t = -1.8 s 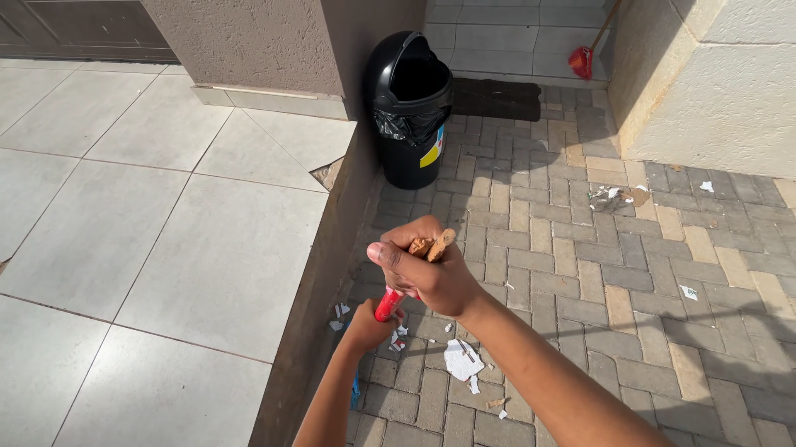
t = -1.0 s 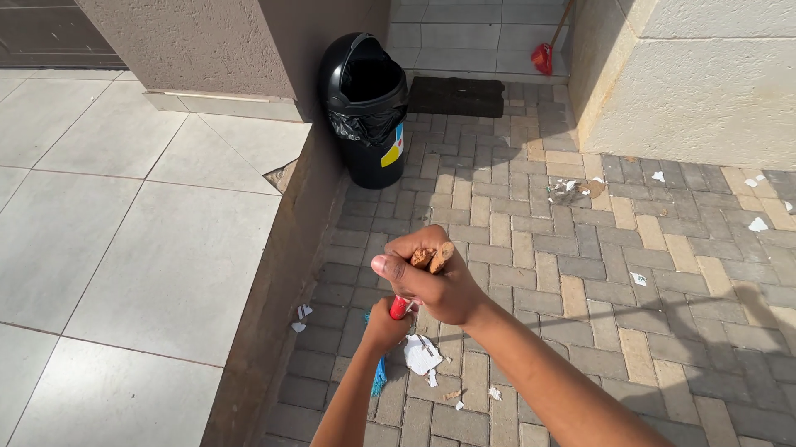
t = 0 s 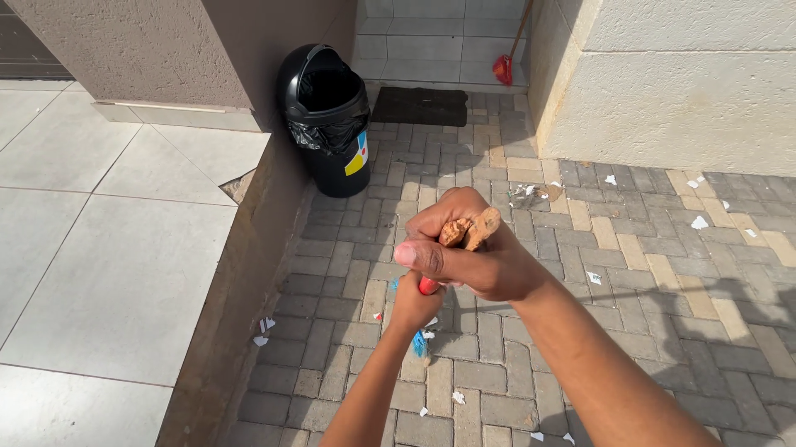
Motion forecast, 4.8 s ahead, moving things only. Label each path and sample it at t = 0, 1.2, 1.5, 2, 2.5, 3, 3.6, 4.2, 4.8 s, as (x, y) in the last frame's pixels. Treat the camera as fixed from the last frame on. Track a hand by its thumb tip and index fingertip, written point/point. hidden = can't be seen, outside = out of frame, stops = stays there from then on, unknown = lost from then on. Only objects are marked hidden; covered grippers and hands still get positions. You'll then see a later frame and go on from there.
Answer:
broom with red handle and blue bristles: (427, 287) (425, 303) (377, 329) (436, 278) (433, 287) (455, 264) (452, 260) (279, 289) (207, 270)
left hand: (443, 286)/(440, 279) (432, 319)/(436, 316) (386, 343)/(386, 340) (451, 284)/(446, 280) (440, 303)/(439, 297) (465, 279)/(465, 276) (463, 271)/(464, 269) (303, 297)/(307, 292) (248, 284)/(248, 278)
right hand: (406, 255)/(460, 275) (470, 206)/(505, 227) (405, 266)/(444, 284) (429, 245)/(472, 266) (480, 182)/(507, 221) (507, 153)/(543, 197) (497, 140)/(537, 183) (298, 164)/(334, 189) (189, 163)/(222, 187)

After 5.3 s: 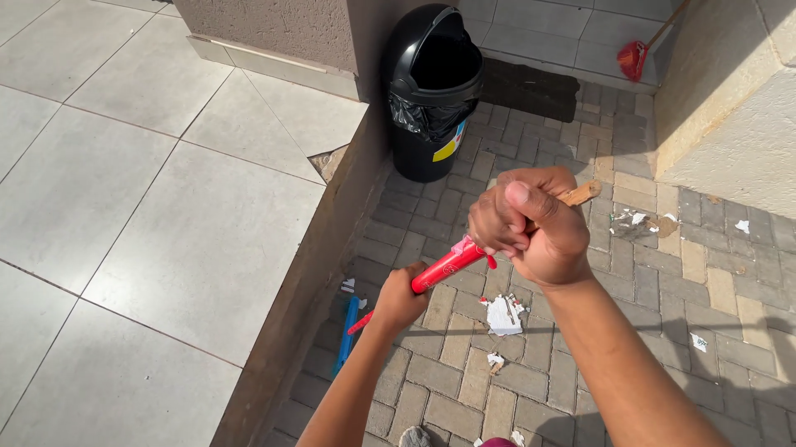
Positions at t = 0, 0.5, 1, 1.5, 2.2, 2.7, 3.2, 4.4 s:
broom with red handle and blue bristles: (420, 284) (420, 265) (396, 242) (428, 224) (462, 229) (437, 259) (469, 259) (510, 316)
small white paper scrap: (362, 303) (389, 314) (416, 326) stops
left hand: (426, 287)/(427, 279) (424, 279)/(425, 269) (400, 259)/(397, 251) (434, 247)/(435, 243) (471, 254)/(473, 250) (444, 266)/(441, 262) (474, 270)/(475, 265) (477, 328)/(484, 324)
right hand: (519, 189)/(531, 232) (461, 211)/(484, 243) (443, 181)/(463, 218) (471, 127)/(493, 173) (494, 117)/(517, 169) (457, 200)/(484, 237) (556, 155)/(582, 212) (651, 279)/(675, 314)

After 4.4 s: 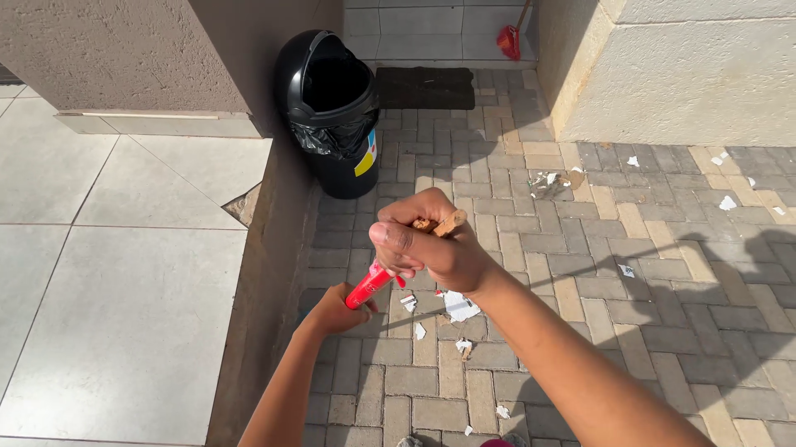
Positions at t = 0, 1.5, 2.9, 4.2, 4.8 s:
broom with red handle and blue bristles: (356, 298) (571, 265) (495, 246) (421, 185) (454, 183)
left hand: (365, 316)/(372, 310) (546, 275)/(547, 264) (478, 243)/(463, 251) (432, 212)/(425, 210) (468, 213)/(458, 215)
right hand: (379, 233)/(422, 258) (686, 185)/(711, 227) (687, 152)/(670, 184) (480, 64)/(493, 118) (503, 49)/(513, 107)

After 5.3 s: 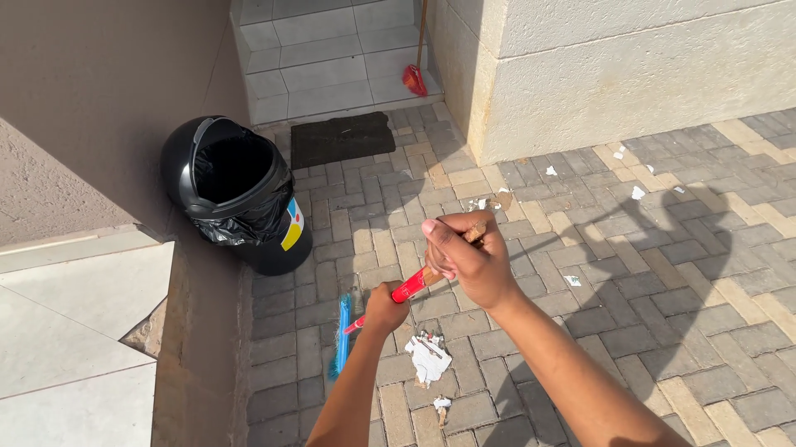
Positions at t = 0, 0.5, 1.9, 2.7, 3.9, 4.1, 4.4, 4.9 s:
broom with red handle and blue bristles: (400, 294) (588, 303) outside outside outside outside outside outside
left hand: (404, 296)/(407, 292) (541, 291)/(537, 285) outside outside outside outside outside outside
right hand: (430, 226)/(460, 264) outside outside outside unknown

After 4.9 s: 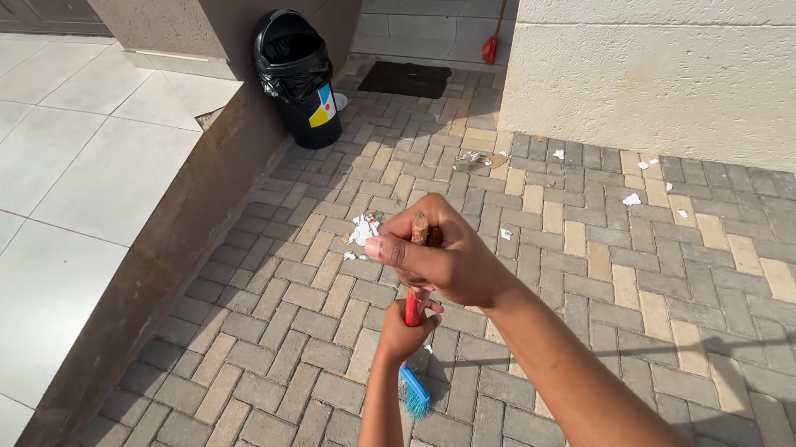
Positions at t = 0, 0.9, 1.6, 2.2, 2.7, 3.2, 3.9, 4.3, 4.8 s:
broom with red handle and blue bristles: (413, 315) (366, 310) (364, 302) (407, 301) (461, 251) (452, 235) (447, 188) (429, 152) (388, 167)
left hand: (438, 320)/(436, 313) (393, 296)/(385, 287) (403, 273)/(405, 273) (448, 277)/(448, 274) (475, 266)/(472, 263) (457, 222)/(455, 220) (455, 214)/(453, 211) (446, 183)/(439, 184) (395, 180)/(400, 188)
right hand: (375, 249)/(430, 273) (315, 284)/(366, 310) (299, 288)/(358, 282) (362, 294)/(416, 282) (482, 183)/(535, 185) (449, 211)/(487, 196) (469, 110)/(501, 121) (434, 80)/(472, 85) (368, 124)/(397, 116)

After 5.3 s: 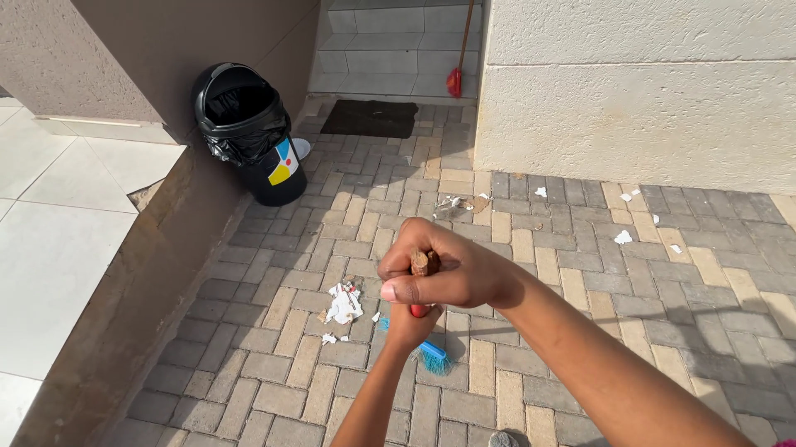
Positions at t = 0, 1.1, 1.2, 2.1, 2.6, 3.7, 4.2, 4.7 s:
broom with red handle and blue bristles: (419, 309) (423, 263) (429, 233) (327, 204) (307, 182) (310, 150) (322, 200) (322, 167)
large torn white paper scrap: (343, 304) (343, 304) (343, 304) (343, 304) (293, 204) (288, 176) stops
left hand: (443, 301)/(430, 280) (416, 233)/(420, 231) (407, 228)/(417, 226) (349, 227)/(341, 230) (335, 208)/(332, 203) (343, 191)/(345, 187) (347, 234)/(348, 230) (347, 208)/(350, 204)
right hand: (390, 296)/(444, 278) (439, 260)/(467, 238) (444, 224)/(476, 210) (342, 63)/(357, 106) (252, 98)/(289, 130) (285, 3)/(309, 52) (301, 110)/(315, 141) (306, 47)/(324, 88)

